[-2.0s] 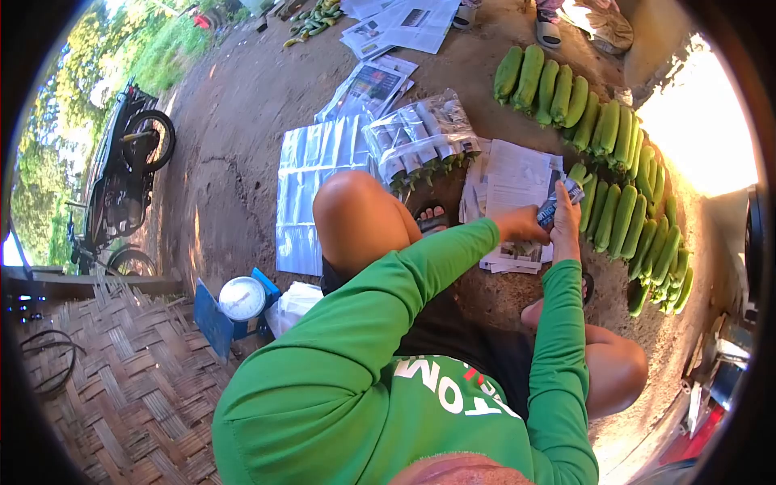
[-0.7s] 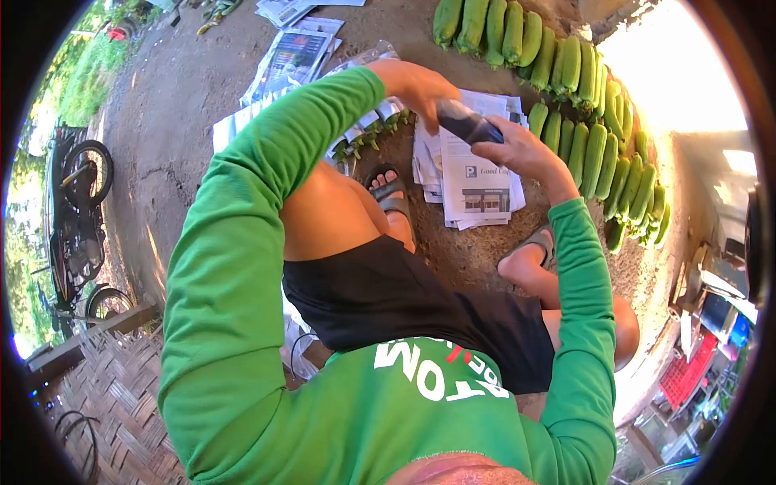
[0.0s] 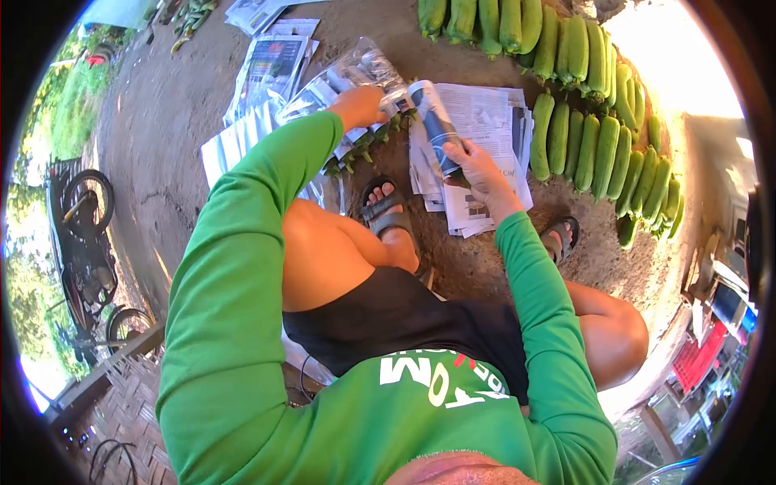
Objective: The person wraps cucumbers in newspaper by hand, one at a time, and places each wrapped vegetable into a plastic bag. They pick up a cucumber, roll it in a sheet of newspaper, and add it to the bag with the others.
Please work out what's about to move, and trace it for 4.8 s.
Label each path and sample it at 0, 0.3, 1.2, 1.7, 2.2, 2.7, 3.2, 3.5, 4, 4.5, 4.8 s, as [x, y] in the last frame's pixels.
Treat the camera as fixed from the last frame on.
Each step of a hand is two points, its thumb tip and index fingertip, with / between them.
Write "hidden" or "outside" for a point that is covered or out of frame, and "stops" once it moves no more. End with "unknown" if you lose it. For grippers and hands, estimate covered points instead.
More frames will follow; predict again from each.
newspaper-wrapped cucumber: [438, 130] [423, 129] [389, 95] [387, 85] hidden hidden hidden hidden hidden hidden hidden
green cucumber: hidden hidden hidden hidden [621, 164] [621, 164] [621, 164] [620, 163] [632, 158] [532, 131] [501, 115]
left hand: [381, 114]/[376, 103] [381, 87]/[377, 85] [391, 95]/[388, 93] [345, 83]/[351, 74] [471, 89]/[455, 87] [536, 270]/[536, 247] [504, 227]/[512, 208] [498, 221]/[504, 201] [489, 222]/[494, 203] [502, 172]/[492, 127] [513, 186]/[490, 119]
right hand: [447, 145]/[445, 144] [435, 158]/[435, 146] [396, 115]/[407, 104] [446, 140]/[448, 137] [492, 200]/[492, 196] [562, 156]/[557, 154] [623, 165]/[631, 169] [615, 163]/[625, 169] [627, 160]/[632, 167] [537, 140]/[523, 140] [503, 149]/[493, 131]

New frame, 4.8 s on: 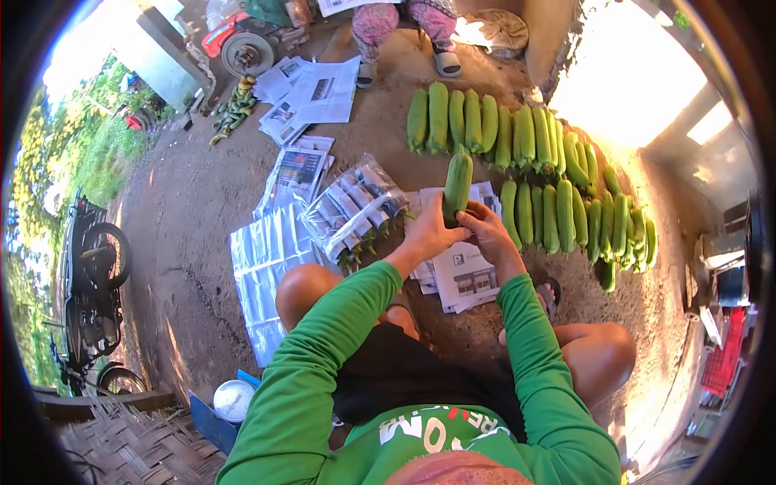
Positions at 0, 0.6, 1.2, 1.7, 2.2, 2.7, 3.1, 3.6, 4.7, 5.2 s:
green cucumber: [457, 189] [442, 204] [447, 206] [459, 213] [485, 221] [484, 221] [484, 221] [483, 222] [457, 214] [451, 221]
left hand: [472, 234]/[451, 194] [458, 228]/[443, 211] [463, 231]/[449, 213] [475, 235]/[462, 212] [490, 240]/[483, 216] [489, 241]/[482, 217] [490, 241]/[484, 220] [489, 242]/[481, 219] [469, 238]/[452, 215] [460, 244]/[444, 221]
right hand: [462, 212]/[457, 205] [459, 210]/[456, 215] [462, 213]/[456, 209] [474, 219]/[470, 212] [500, 231]/[494, 221] [500, 232]/[495, 221] [497, 230]/[492, 220] [497, 232]/[492, 222] [509, 258]/[509, 256] [487, 290]/[497, 285]

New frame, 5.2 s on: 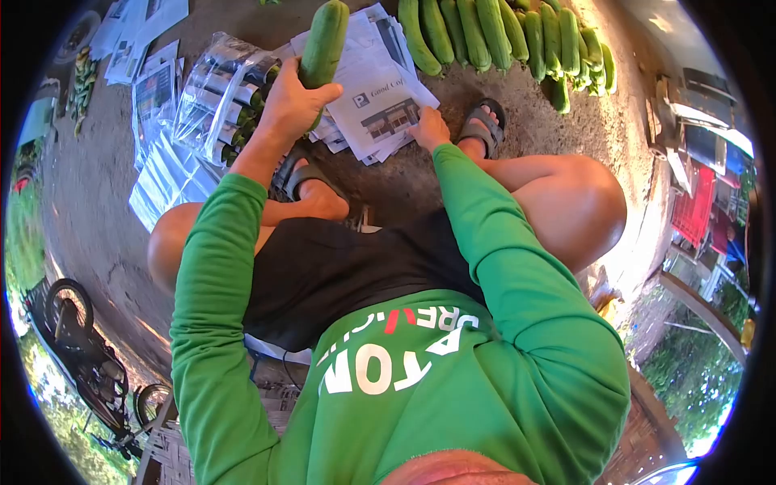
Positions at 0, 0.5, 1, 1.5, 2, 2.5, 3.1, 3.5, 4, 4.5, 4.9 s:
green cucumber: [320, 61] [341, 75] [381, 96] [388, 98] [392, 101] [381, 98] hidden hidden hidden hidden hidden
newspaper sheet with green advert: [381, 107] [383, 100] [392, 113] [396, 112] [400, 113] [383, 92] [369, 87] [385, 85] [490, 17] outside outside
left hand: [341, 87]/[313, 64] [345, 105]/[326, 75] [384, 119]/[369, 93] [380, 119]/[371, 93] [385, 121]/[377, 96] [379, 104]/[374, 103] [377, 117]/[368, 103] [409, 110]/[398, 89] [489, 32]/[503, 13] outside outside
right hand: [409, 126]/[421, 117] [407, 111]/[411, 106] [411, 105]/[413, 108] [417, 109]/[420, 114] [423, 106]/[425, 109] [409, 80]/[421, 77] [381, 102]/[377, 95] [412, 109]/[400, 88] outside outside outside

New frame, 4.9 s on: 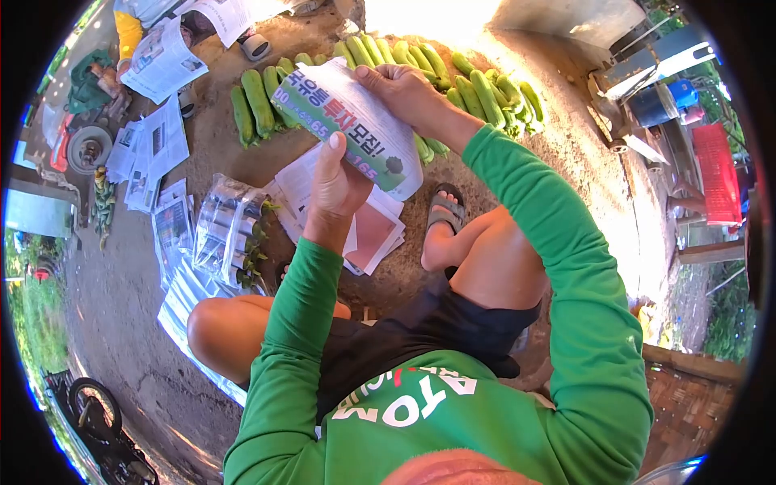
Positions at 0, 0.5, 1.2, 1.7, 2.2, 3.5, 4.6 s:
newspaper sheet with green advert: [349, 121] [355, 120] [343, 121] [338, 131] [267, 213] [248, 257] [224, 258]
clear plastic bag of wrapped cucumbers: [228, 228] [228, 228] [228, 228] [228, 228] [228, 228] [217, 229] [210, 242]
left hand: [336, 130]/[361, 104] [323, 119]/[352, 98] [312, 124]/[347, 106] [360, 116]/[368, 109] [283, 223]/[297, 204] [217, 253]/[211, 254] [223, 266]/[207, 261]
right hand: [355, 70]/[362, 95] [350, 78]/[354, 98] [347, 71]/[330, 115] [331, 81]/[331, 101] [308, 182]/[274, 164] [259, 263]/[263, 252] [239, 267]/[230, 252]

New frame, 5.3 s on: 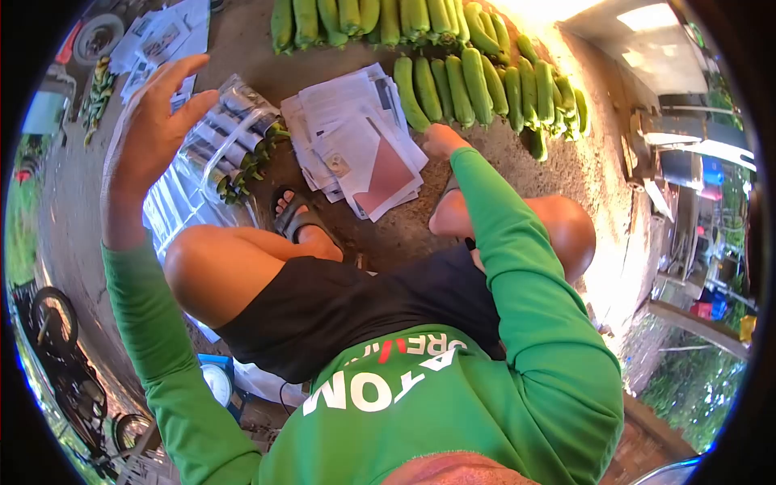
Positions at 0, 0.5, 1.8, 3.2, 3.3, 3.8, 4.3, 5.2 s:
green cucumber: [477, 85] [477, 82] [378, 98] [366, 151] [366, 151] [365, 153] [368, 159] [367, 160]
left hand: [206, 93]/[200, 57] [332, 120]/[327, 85] [375, 134]/[368, 106] [354, 179]/[345, 155] [354, 179]/[345, 154] [351, 182]/[345, 158] [349, 185]/[345, 159] [345, 186]/[342, 162]
right hand: [428, 145]/[428, 142] [456, 103]/[453, 103] [390, 106]/[374, 101] [406, 181]/[417, 175] [406, 177]/[415, 172] [405, 173]/[411, 170] [408, 169]/[413, 167] [407, 180]/[414, 177]

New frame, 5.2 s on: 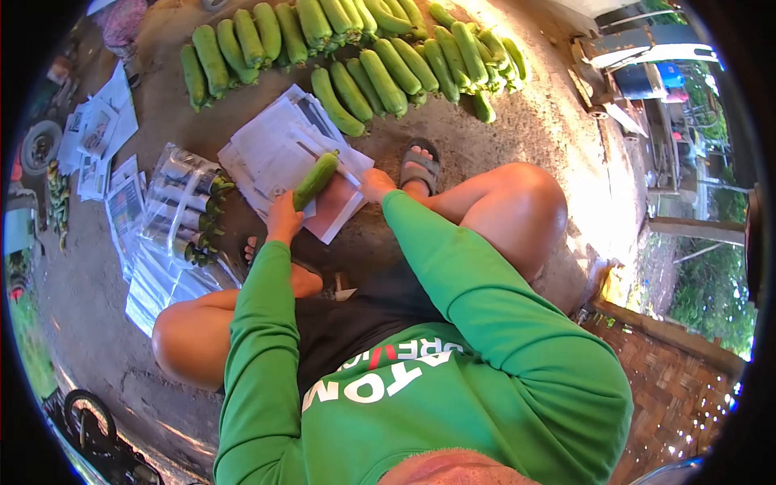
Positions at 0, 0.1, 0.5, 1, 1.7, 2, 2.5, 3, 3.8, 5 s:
green cucumber: [312, 183] [313, 183] [308, 189] [308, 190] [312, 183] [313, 183] [315, 182] [328, 192] hidden hidden
newspaper sheet with reddish-brown panel: [325, 194] [326, 194] [325, 180] [322, 184] [319, 186] [318, 197] [320, 200] [322, 189] [308, 183] [314, 180]
left hand: [300, 214]/[290, 192] [300, 213]/[290, 191] [331, 210]/[327, 204] [324, 212]/[325, 210] [315, 199]/[312, 199] [309, 197]/[309, 198] [311, 209]/[298, 192] [319, 213]/[313, 195] [300, 195]/[298, 205] [333, 211]/[319, 202]
right hand: [358, 187]/[365, 182] [358, 184]/[365, 182] [353, 173]/[355, 172] [351, 171]/[354, 170] [346, 162]/[339, 149] [336, 190]/[334, 192] [340, 198]/[342, 201] [343, 197]/[342, 199] [333, 192]/[333, 185] [337, 186]/[334, 175]

